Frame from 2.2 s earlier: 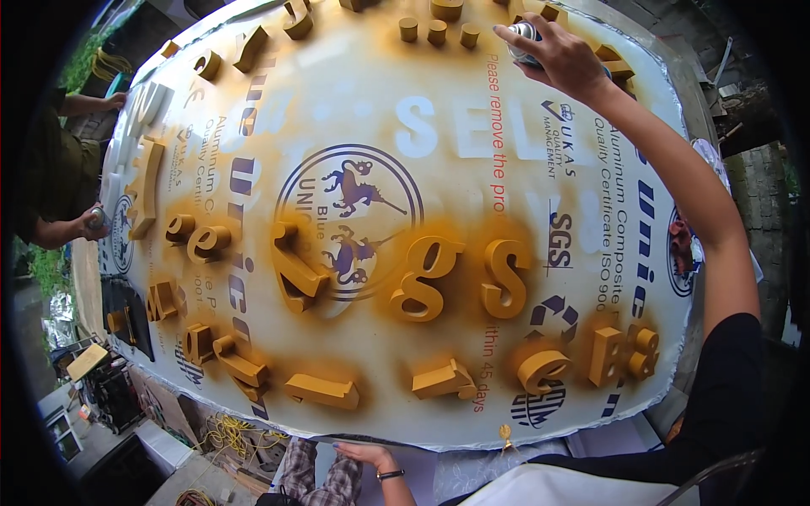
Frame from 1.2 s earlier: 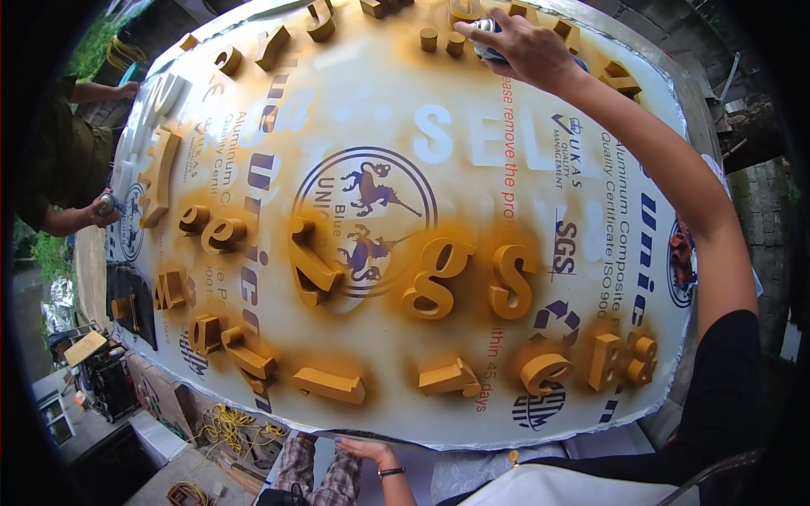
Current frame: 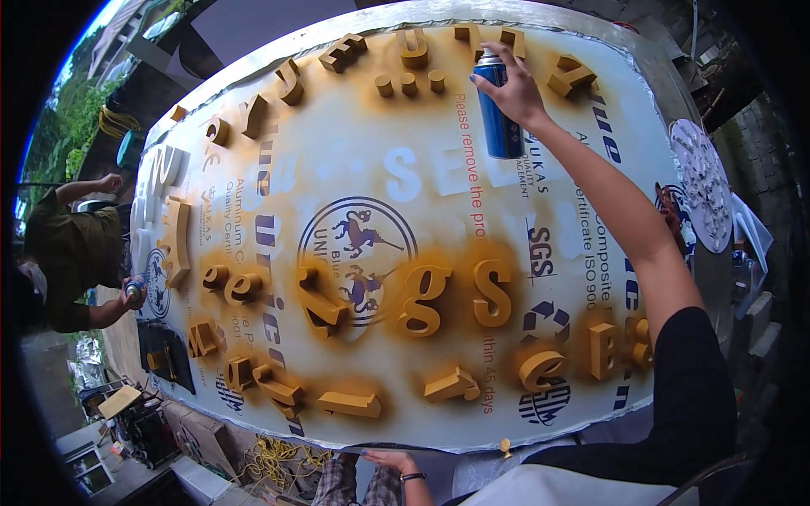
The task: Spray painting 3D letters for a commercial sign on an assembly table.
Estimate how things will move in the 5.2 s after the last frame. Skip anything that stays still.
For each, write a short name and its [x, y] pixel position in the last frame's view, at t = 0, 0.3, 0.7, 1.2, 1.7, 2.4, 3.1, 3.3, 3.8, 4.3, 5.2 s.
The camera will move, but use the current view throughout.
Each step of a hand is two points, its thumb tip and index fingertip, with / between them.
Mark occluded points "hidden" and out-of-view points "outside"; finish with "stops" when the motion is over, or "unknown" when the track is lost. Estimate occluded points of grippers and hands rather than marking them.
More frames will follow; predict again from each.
blue spray paint can: [499, 109] [476, 104] [483, 96] [483, 73] [496, 71] [473, 72] [510, 104] [510, 108] [491, 125] [628, 330] outside
left hand: [368, 449]/[364, 451] [373, 451]/[359, 453] [373, 450]/[359, 453] [362, 451]/[360, 454] [362, 450]/[359, 451] [365, 450]/[361, 451] [366, 447]/[363, 450] [366, 447]/[363, 448] [365, 447]/[362, 446] [368, 438]/[365, 436] [416, 458]/[401, 455]
right hand: [479, 76]/[491, 47] [462, 69]/[482, 50] [470, 62]/[493, 46] [469, 37]/[494, 21] [476, 35]/[500, 17] [445, 44]/[454, 15] [481, 78]/[490, 44] [485, 81]/[494, 47] [477, 83]/[502, 44] [671, 302]/[638, 298] unknown

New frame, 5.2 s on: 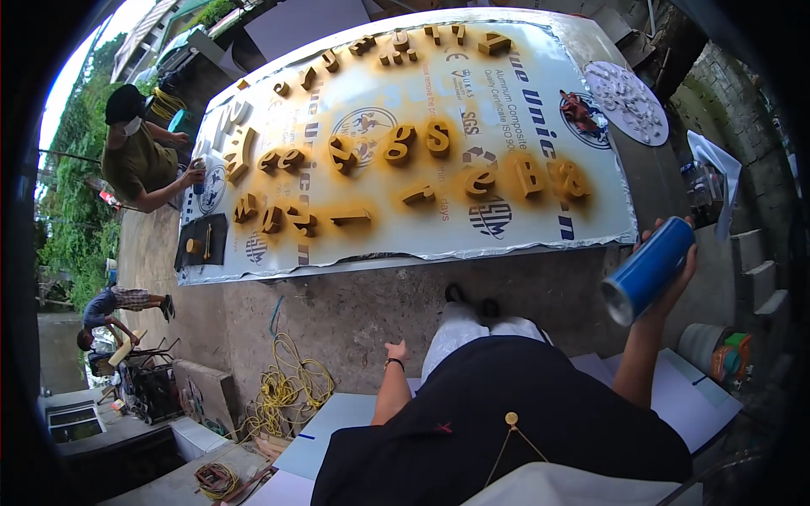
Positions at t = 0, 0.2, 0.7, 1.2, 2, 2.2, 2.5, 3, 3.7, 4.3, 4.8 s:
blue spray paint can: [649, 269] [687, 291] [582, 326] [427, 323] [373, 280] [363, 270] [364, 268] [330, 244] [362, 228] [362, 230] [335, 200]
left hand: [404, 339]/[391, 343] [422, 341]/[407, 341] [389, 349]/[383, 350] [334, 383]/[334, 384] [322, 361]/[325, 365] [291, 334]/[298, 338] [248, 282]/[264, 282] [252, 278]/[259, 294] [258, 274]/[263, 289] stops
right hand: [695, 243]/[682, 218] [722, 276]/[713, 249] [633, 298]/[619, 265] [449, 293]/[428, 299] [384, 251]/[377, 262] [375, 240]/[372, 255] [378, 234]/[385, 248] [338, 232]/[354, 208] [363, 219]/[388, 215] [363, 222]/[383, 213] [345, 165]/[346, 151]

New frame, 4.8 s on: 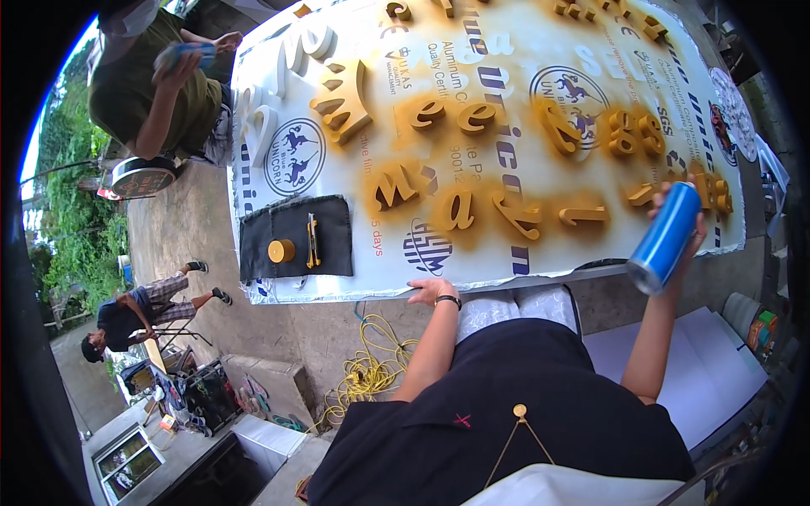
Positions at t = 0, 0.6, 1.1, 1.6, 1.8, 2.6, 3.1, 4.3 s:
blue spray paint can: [666, 237] [537, 99] [468, 89] [434, 80] [420, 80] [425, 89] [432, 108] [415, 90]
right hand: [699, 211]/[681, 179] [555, 61]/[549, 49] [473, 55]/[474, 44] [412, 54]/[420, 34] [398, 56]/[407, 38] [408, 62]/[420, 48] [413, 79]/[424, 64] [399, 61]/[413, 50]

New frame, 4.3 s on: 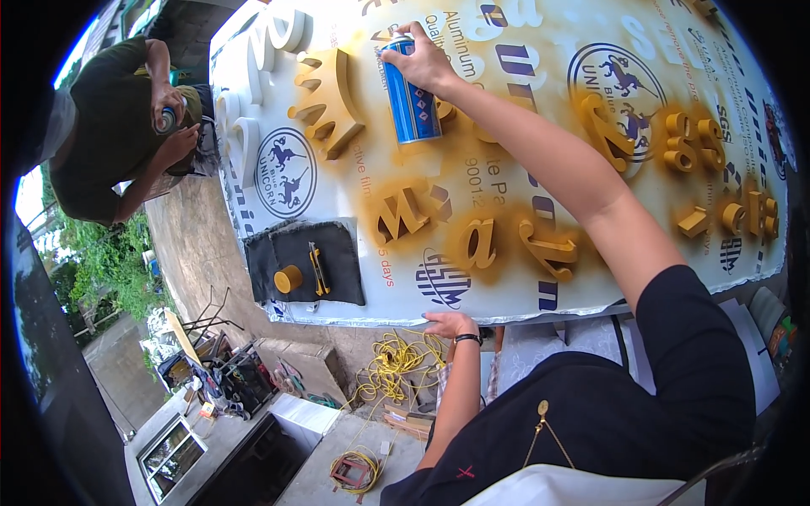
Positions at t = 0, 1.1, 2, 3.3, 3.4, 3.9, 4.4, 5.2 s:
blue spray paint can: [410, 91] [596, 336] [664, 433] [763, 307] [768, 295] [791, 229] [790, 219] [791, 219]
left hand: [425, 315]/[430, 324] [431, 296]/[435, 309] [410, 305]/[420, 302] [556, 327]/[547, 326] [548, 328]/[538, 328] [603, 344]/[597, 343] [639, 343]/[632, 344] [649, 346]/[642, 346]
right hand: [382, 56]/[402, 34] [632, 327]/[655, 275] [687, 435]/[719, 433] [772, 297]/[781, 313] [777, 285]/[786, 298] unknown

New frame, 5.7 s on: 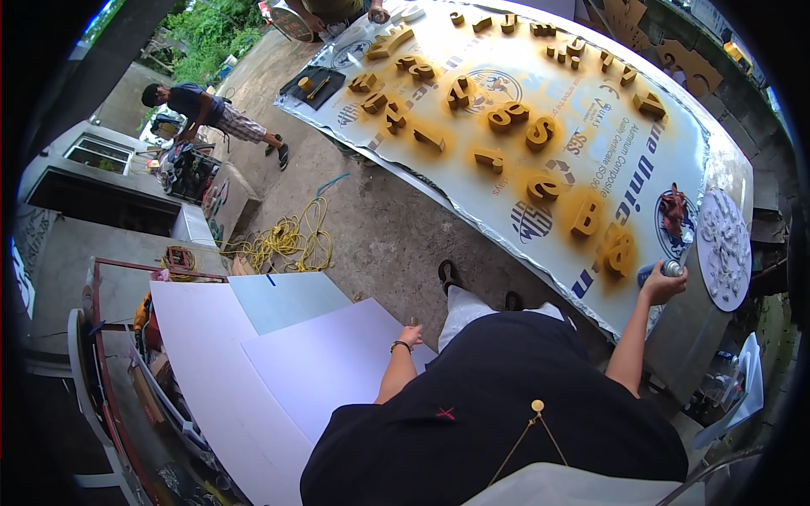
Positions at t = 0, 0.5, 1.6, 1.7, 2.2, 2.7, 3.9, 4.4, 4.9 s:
left hand: [422, 324]/[421, 328] [418, 318]/[416, 321] [411, 330]/[408, 330] [411, 330]/[403, 332] [420, 327]/[404, 327] [424, 328]/[409, 328] [418, 326]/[409, 330] [419, 331]/[407, 330] [424, 325]/[424, 334]

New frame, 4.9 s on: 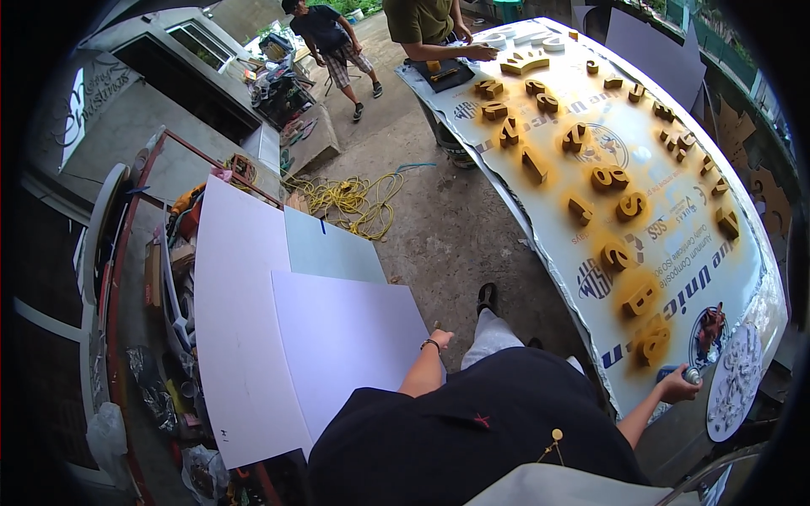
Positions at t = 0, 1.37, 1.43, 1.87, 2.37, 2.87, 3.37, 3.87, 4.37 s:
left hand: [452, 331]/[448, 340] [433, 366]/[423, 364] [437, 357]/[426, 354] [470, 311]/[460, 306] [456, 342]/[453, 350] [451, 383]/[449, 390] [451, 441]/[450, 446] [458, 469]/[460, 473] [443, 420]/[442, 425]
right hand: [690, 362]/[700, 378] [689, 361]/[701, 376] [689, 363]/[701, 379] [688, 363]/[701, 378] [689, 354]/[702, 368] [689, 298]/[708, 308] [677, 330]/[700, 338] unknown

